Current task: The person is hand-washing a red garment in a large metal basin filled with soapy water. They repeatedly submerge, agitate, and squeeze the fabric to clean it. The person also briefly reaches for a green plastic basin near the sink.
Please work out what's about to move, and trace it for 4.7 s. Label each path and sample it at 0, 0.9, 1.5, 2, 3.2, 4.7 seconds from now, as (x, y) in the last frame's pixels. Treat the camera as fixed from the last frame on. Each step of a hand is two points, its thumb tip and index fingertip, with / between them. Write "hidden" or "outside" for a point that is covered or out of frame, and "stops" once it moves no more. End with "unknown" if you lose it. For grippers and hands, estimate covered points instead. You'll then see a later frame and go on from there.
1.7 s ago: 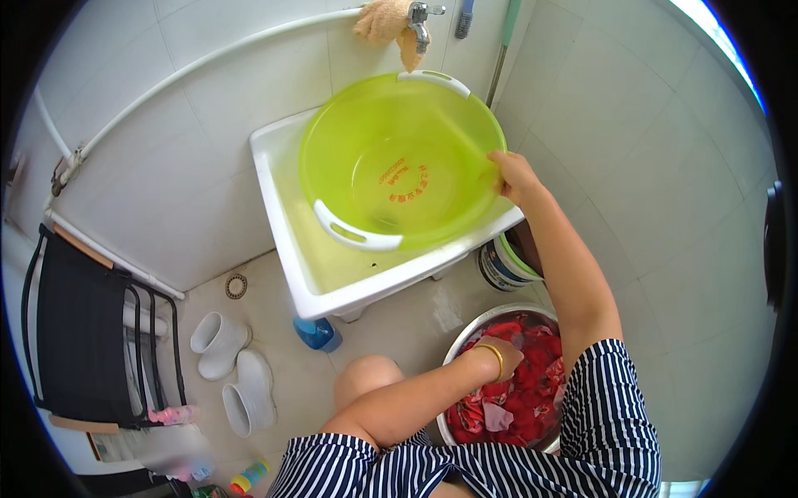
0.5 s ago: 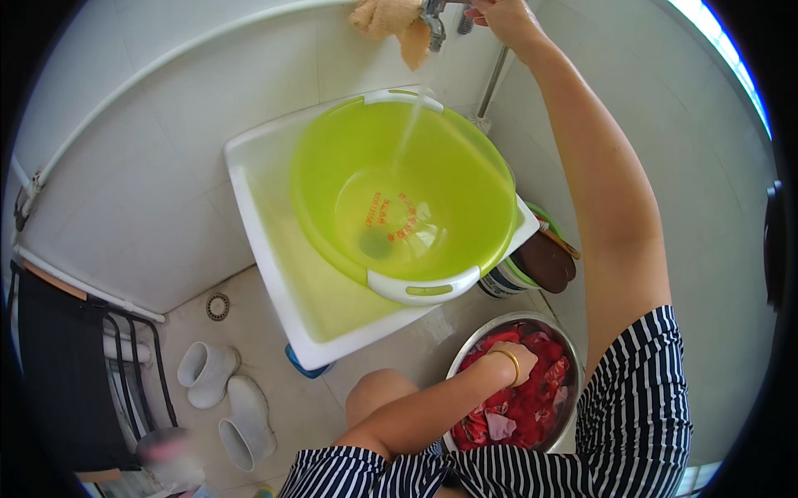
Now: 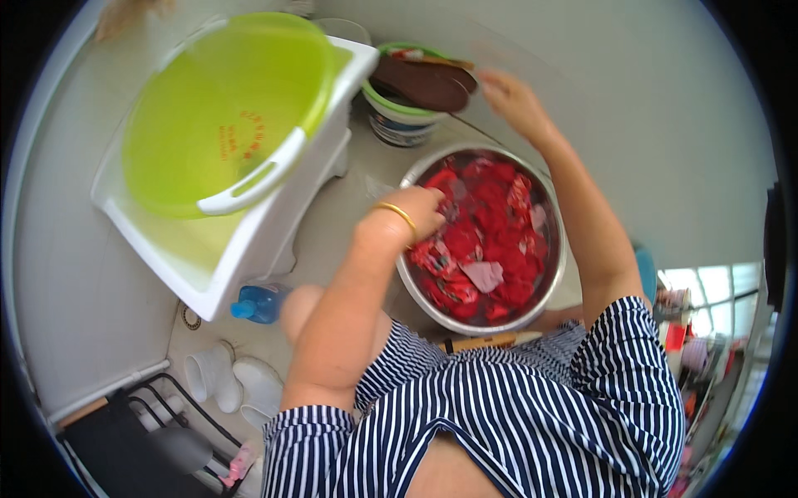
red patterned garment: (480, 239) (471, 245) (468, 256) (496, 244) (461, 252) (457, 253)
left hand: (441, 221)/(442, 201) (478, 225)/(468, 199) (478, 224)/(461, 219) (485, 224)/(480, 227) (470, 247)/(457, 235) (459, 236)/(450, 236)
right hand: (487, 88)/(483, 77) (479, 233)/(485, 213) (485, 229)/(487, 216) (490, 266)/(495, 238) (479, 242)/(481, 241) (484, 230)/(486, 230)

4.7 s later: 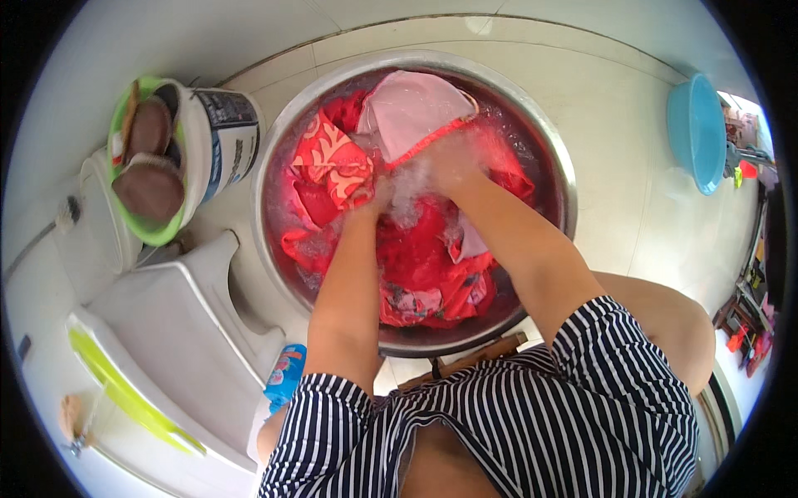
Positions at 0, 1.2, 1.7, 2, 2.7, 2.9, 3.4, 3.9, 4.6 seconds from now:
red patterned garment: (409, 212) (407, 208) (405, 219) (409, 209) (419, 210) (411, 217) (404, 207) (426, 211) (411, 209)
left hand: (401, 179)/(394, 176) (403, 189)/(396, 190) (317, 224)/(321, 215) (421, 225)/(395, 193) (392, 159)/(397, 157) (364, 188)/(371, 184) (395, 237)/(369, 206) (393, 201)/(386, 197) (377, 258)/(336, 248)
right hand: (420, 168)/(428, 155) (409, 181)/(412, 168) (372, 291)/(382, 278) (446, 234)/(446, 204) (428, 165)/(436, 156) (401, 189)/(416, 194) (416, 256)/(417, 225) (394, 197)/(398, 186) (396, 268)/(382, 231)

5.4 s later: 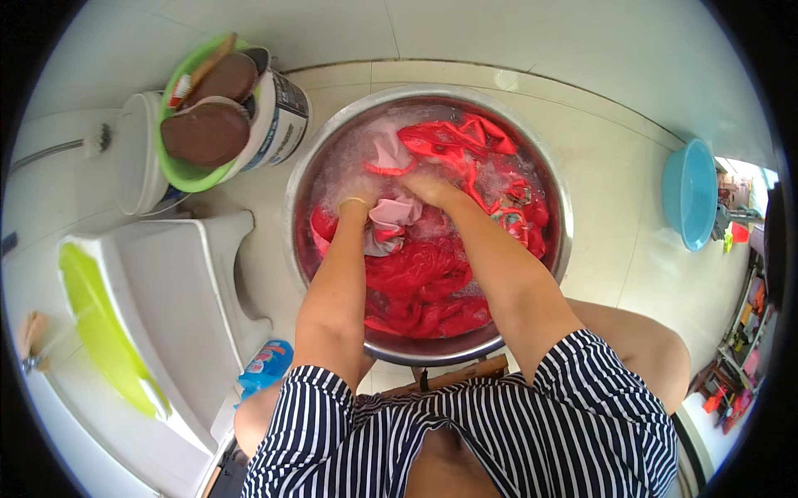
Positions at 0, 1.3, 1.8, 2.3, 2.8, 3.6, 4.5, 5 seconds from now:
left hand: (388, 193)/(366, 185) (384, 196)/(369, 197) (418, 287)/(395, 262) (406, 243)/(389, 209) (364, 198)/(354, 193) (421, 242)/(412, 214) (358, 258)/(344, 258) (415, 244)/(396, 209)
right hand: (399, 184)/(404, 188) (386, 170)/(391, 165) (398, 252)/(397, 227) (409, 232)/(415, 208) (383, 183)/(391, 165) (435, 267)/(431, 247) (431, 247)/(441, 243) (425, 279)/(421, 254)

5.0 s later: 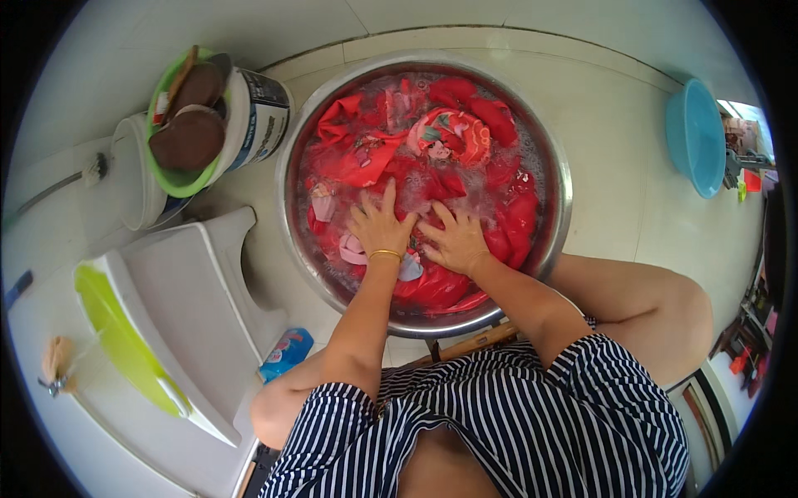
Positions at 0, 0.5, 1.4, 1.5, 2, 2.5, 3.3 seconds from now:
red patterned garment: (421, 193) (423, 191) (416, 202) (420, 203) (430, 216) (424, 217) (421, 220)
left hand: (412, 215)/(387, 183) (380, 188)/(362, 167) (395, 182)/(365, 158) (404, 172)/(380, 146) (402, 152)/(387, 142) (404, 263)/(384, 253) (386, 164)/(370, 162)
right hand: (426, 249)/(418, 224) (408, 188)/(410, 183) (429, 212)/(422, 198) (440, 213)/(435, 199) (423, 178)/(427, 179) (383, 210)/(364, 188) (379, 167)/(382, 151)

